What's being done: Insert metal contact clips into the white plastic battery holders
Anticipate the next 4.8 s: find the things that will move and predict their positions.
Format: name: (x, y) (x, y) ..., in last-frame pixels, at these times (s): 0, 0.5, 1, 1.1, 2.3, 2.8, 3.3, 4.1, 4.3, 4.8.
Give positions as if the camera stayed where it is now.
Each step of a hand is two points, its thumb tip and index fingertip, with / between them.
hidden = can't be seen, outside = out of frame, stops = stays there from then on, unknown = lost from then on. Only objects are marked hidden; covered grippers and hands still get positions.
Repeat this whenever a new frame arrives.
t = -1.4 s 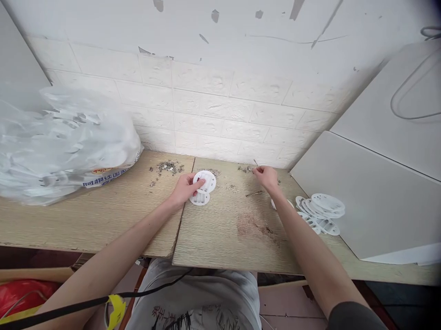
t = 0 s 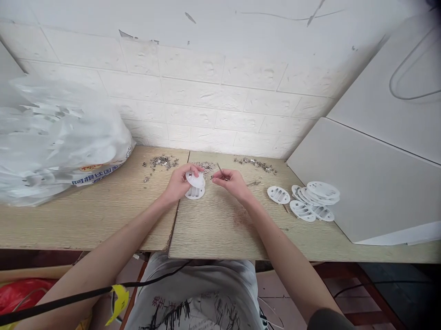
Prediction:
white round plastic battery holder: (195, 179) (196, 183) (194, 183) (194, 183) (202, 180) (204, 186) stops
small dark-handled screwdriver: (222, 172) (213, 181) (209, 183) (210, 183) (223, 172) (218, 177) (219, 174) (218, 177) (219, 175) (217, 178)
small metal contact clip: (212, 178) (203, 184) (200, 184) (201, 183) (211, 173) hidden hidden hidden hidden hidden
left hand: (200, 180)/(198, 178) (200, 183)/(200, 182) (200, 181)/(198, 181) (201, 182)/(198, 182) (206, 178)/(205, 170) (210, 180)/(208, 178) (210, 181)/(209, 181) (210, 181)/(209, 181) (211, 182)/(208, 181) (209, 177)/(208, 180)
right hand: (212, 180)/(212, 179) (203, 186)/(202, 186) (202, 188)/(206, 192) (202, 188)/(206, 192) (211, 175)/(212, 174) (210, 178)/(211, 182) (205, 181)/(208, 180) (206, 181)/(209, 180) (206, 182)/(210, 178) (207, 179)/(208, 181)

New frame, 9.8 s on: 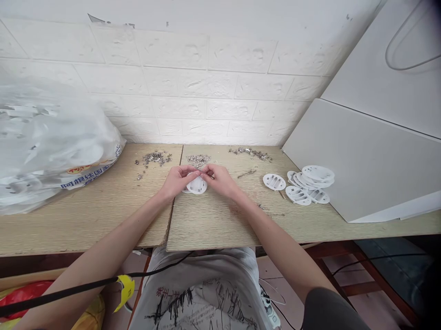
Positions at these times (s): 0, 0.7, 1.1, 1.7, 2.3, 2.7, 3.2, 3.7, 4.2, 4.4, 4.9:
small dark-handled screwdriver: (209, 173) (210, 173) (209, 170) (209, 169) (211, 167) stops
right hand: (201, 174)/(202, 177) (202, 174)/(201, 175) (200, 174)/(202, 172) stops

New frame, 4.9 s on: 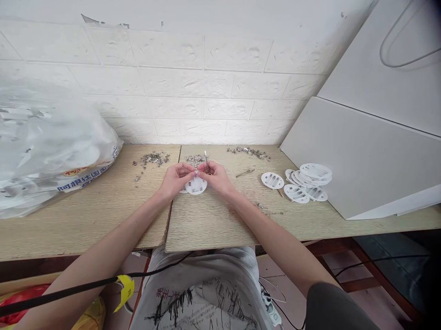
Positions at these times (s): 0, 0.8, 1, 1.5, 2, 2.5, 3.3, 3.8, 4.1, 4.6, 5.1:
white round plastic battery holder: (196, 183) (197, 180) (196, 181) (197, 182) (195, 183) (195, 185) (194, 181) (194, 183) (195, 181) (195, 166) (191, 166)
left hand: (200, 173)/(194, 171) (198, 174)/(197, 172) (200, 175)/(197, 173) (201, 173)/(196, 171) (200, 174)/(195, 172) (198, 177)/(195, 173) (199, 172)/(196, 171) (197, 177)/(195, 174) (198, 173)/(195, 170) (191, 161)/(199, 164) (188, 159)/(194, 167)
right hand: (196, 172)/(198, 170) (198, 169)/(200, 168) (197, 170)/(199, 167) (200, 172)/(198, 173) (198, 173)/(196, 173) (197, 175)/(197, 171) (199, 170)/(200, 169) (197, 172)/(198, 171) (199, 169)/(200, 169) (205, 161)/(204, 165) (202, 170)/(197, 174)

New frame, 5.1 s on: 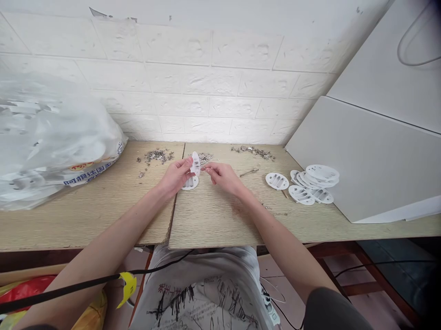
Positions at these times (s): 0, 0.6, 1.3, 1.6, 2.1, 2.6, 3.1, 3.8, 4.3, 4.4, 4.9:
small dark-handled screwdriver: (208, 170) (209, 172) (206, 171) (205, 170) (212, 166) (209, 169) (208, 168) (206, 169) (218, 161) (215, 164) (209, 170)
left hand: (193, 157)/(198, 165) (197, 160)/(199, 169) (202, 165)/(203, 167) (204, 167)/(204, 166) (193, 156)/(197, 167) (199, 161)/(202, 169) (202, 163)/(206, 164) (201, 163)/(204, 165) (195, 159)/(198, 154) (199, 165)/(201, 157) (203, 171)/(199, 172)
right hand: (206, 168)/(201, 172) (206, 171)/(201, 177) (213, 176)/(208, 179) (209, 175)/(204, 177) (210, 165)/(209, 172) (208, 168)/(205, 171) (208, 168)/(206, 172) (208, 170)/(206, 175) (210, 162)/(208, 166) (208, 163)/(206, 166) (205, 171)/(201, 170)

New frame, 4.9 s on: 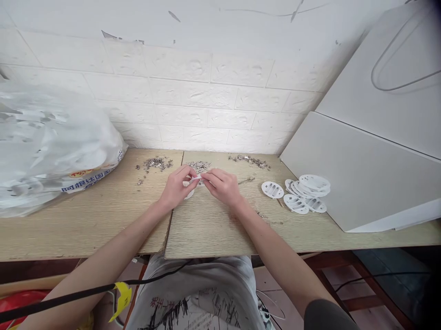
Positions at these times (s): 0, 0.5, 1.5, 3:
white round plastic battery holder: (196, 180) (206, 191) (208, 196) (210, 198)
small dark-handled screwdriver: (207, 179) (211, 175) (214, 181) (218, 175)
left hand: (201, 180)/(198, 180) (209, 185)/(206, 186) (208, 189)/(205, 191) (207, 191)/(202, 192)
right hand: (203, 179)/(199, 178) (209, 185)/(209, 184) (213, 191)/(213, 189) (212, 176)/(211, 178)

